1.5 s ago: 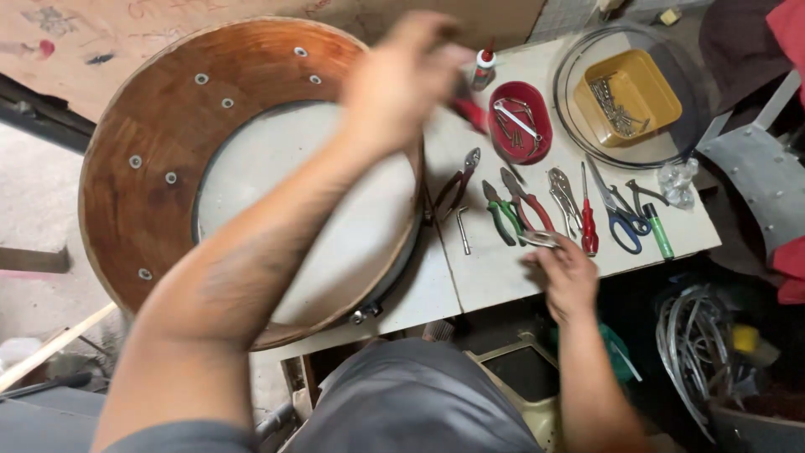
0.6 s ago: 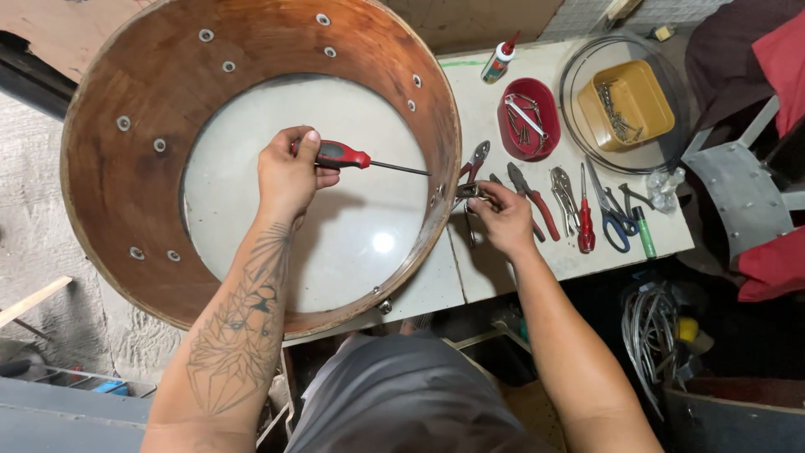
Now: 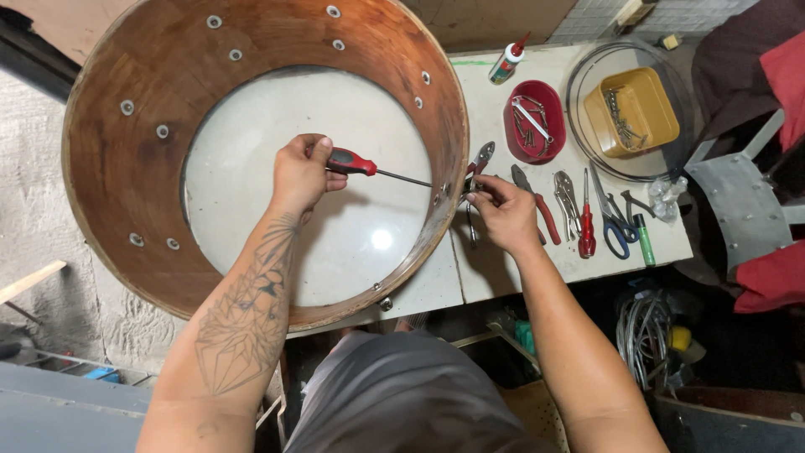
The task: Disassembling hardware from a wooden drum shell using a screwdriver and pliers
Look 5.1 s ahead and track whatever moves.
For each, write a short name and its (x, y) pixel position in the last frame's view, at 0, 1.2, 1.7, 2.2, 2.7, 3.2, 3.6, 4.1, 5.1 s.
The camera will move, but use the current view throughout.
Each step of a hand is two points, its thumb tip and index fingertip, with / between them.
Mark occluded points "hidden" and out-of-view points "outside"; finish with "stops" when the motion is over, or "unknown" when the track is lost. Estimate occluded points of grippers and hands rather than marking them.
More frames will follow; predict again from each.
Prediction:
red and black screwdriver: (362, 166) (372, 174) stops
left hand: (322, 139)/(324, 140) (333, 150)/(337, 160) (332, 159)/(337, 173) (334, 159)/(341, 173) (340, 161)/(335, 155) (351, 165)/(335, 150) (350, 146)/(350, 160) (339, 144)/(344, 163) (340, 151)/(347, 174)

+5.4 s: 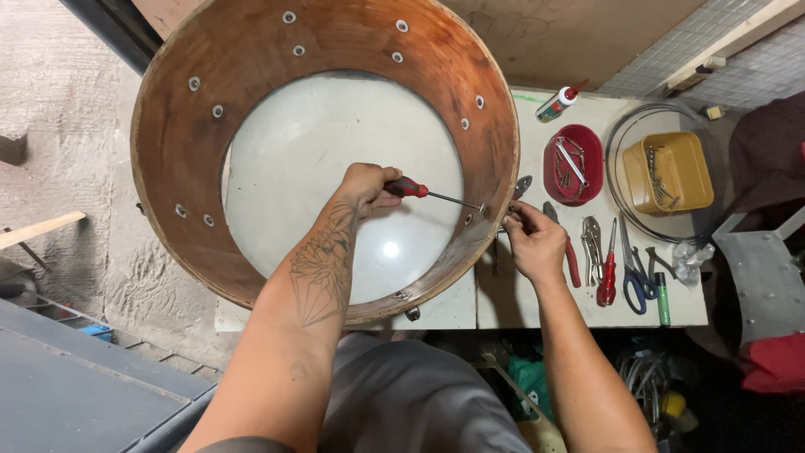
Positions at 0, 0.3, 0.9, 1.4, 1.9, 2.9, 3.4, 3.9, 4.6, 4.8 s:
left hand: (400, 172)/(395, 177) (399, 160)/(393, 175) (404, 165)/(394, 166) (403, 164)/(405, 171) (402, 169)/(396, 178) (399, 168)/(397, 172) (398, 137)/(400, 156) (399, 148)/(401, 173) (411, 148)/(408, 167) (407, 148)/(394, 182)

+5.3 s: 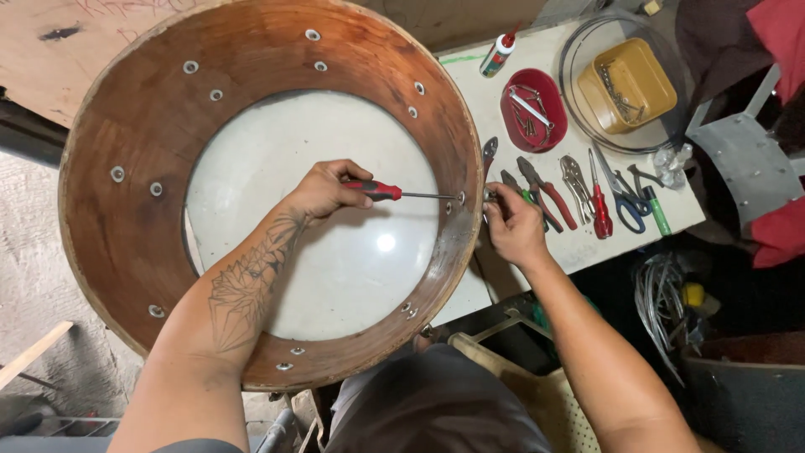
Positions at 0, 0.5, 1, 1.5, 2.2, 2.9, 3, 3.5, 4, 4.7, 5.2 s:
left hand: (370, 207)/(367, 175) (372, 177)/(371, 187) (379, 165)/(381, 175) (373, 185)/(374, 180) (379, 186)/(377, 190) (370, 167)/(377, 181) (364, 168)/(375, 192) (361, 168)/(365, 201) (373, 186)/(374, 190) (365, 181)/(365, 210) (371, 184)/(372, 185)

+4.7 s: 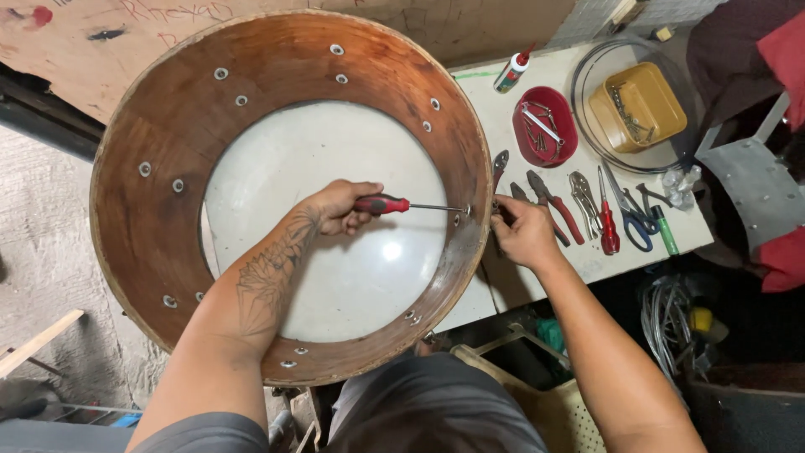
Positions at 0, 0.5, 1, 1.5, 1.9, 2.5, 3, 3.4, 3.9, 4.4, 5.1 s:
red and black screwdriver: (398, 205) (399, 200) (398, 201) (395, 207) (398, 201) (395, 206) (395, 201) (346, 174) (572, 248) (531, 240) (543, 255)
left hand: (380, 184)/(378, 212) (387, 187)/(386, 189) (382, 203)/(380, 190) (380, 186)/(371, 219) (381, 215)/(376, 190) (383, 190)/(378, 206) (382, 220)/(381, 194) (336, 194)/(321, 166) (581, 277)/(560, 249) (547, 257)/(525, 251) (508, 243)/(494, 237)
right hand: (493, 222)/(494, 202) (493, 222)/(493, 202) (492, 222)/(492, 202) (491, 223)/(490, 204) (492, 223)/(491, 205) (489, 222)/(489, 203) (485, 223)/(486, 203) (500, 248)/(508, 216) (545, 245)/(544, 237) (552, 203)/(549, 200) (539, 144)/(540, 138)

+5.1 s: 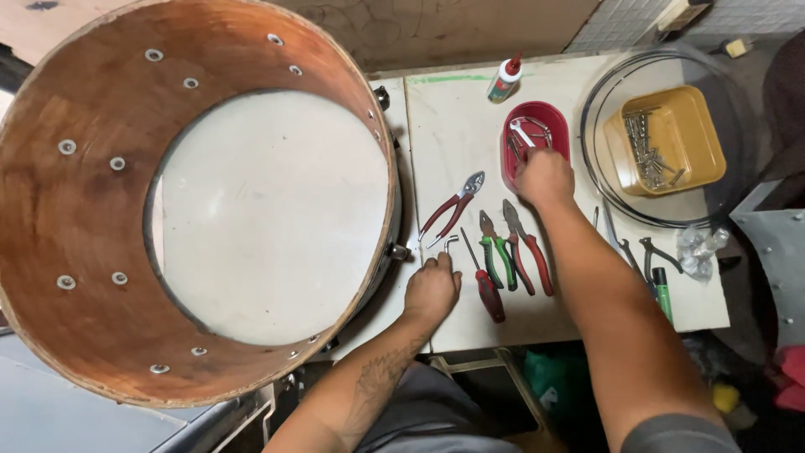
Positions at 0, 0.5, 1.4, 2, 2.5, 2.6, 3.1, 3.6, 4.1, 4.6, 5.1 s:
L-shaped metal socket wrench: (448, 248) (400, 238) (277, 214) (330, 239) (334, 230) (330, 236) (332, 238) (342, 224) (355, 224) (360, 217) (373, 215)
left hand: (458, 277)/(445, 266) (469, 324)/(467, 298) (284, 227)/(293, 229) (340, 233)/(340, 230) (339, 244)/(351, 235) (334, 250)/(345, 242) (338, 249)/(342, 243) (348, 224)/(346, 209) (359, 204)/(359, 206) (371, 192)/(361, 204) (383, 195)/(378, 202)
right hand: (521, 168)/(527, 161) (525, 254)/(525, 244) (415, 238)/(420, 225) (383, 257)/(426, 233) (382, 267)/(427, 238) (385, 268)/(436, 232) (390, 267)/(430, 238) (394, 268)/(432, 243) (398, 269)/(430, 242) (402, 269)/(433, 242) (392, 269)/(428, 241)

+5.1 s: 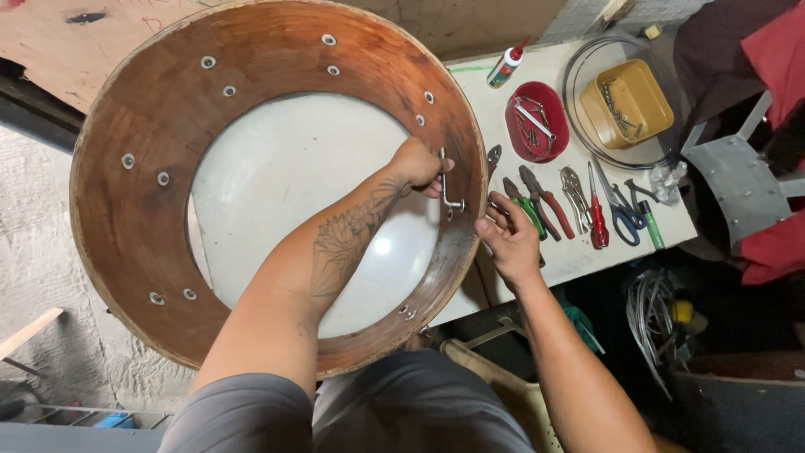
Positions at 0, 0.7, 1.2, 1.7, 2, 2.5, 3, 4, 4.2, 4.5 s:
L-shaped metal socket wrench: (444, 182) (442, 221) (440, 212) (441, 222) (441, 210) (437, 188) (434, 187) (444, 179) (439, 193) (434, 231)
left hand: (453, 162)/(443, 172) (436, 232)/(449, 231) (442, 204)/(441, 212) (445, 230)/(430, 206) (442, 227)/(441, 218) (444, 183)/(422, 167) (445, 196)/(441, 175) (454, 172)/(438, 144) (438, 202)/(441, 184) (440, 249)/(432, 224)
right hand: (479, 221)/(497, 195) (482, 214)/(478, 209) (480, 217)/(482, 198) (482, 207)/(481, 189) stops

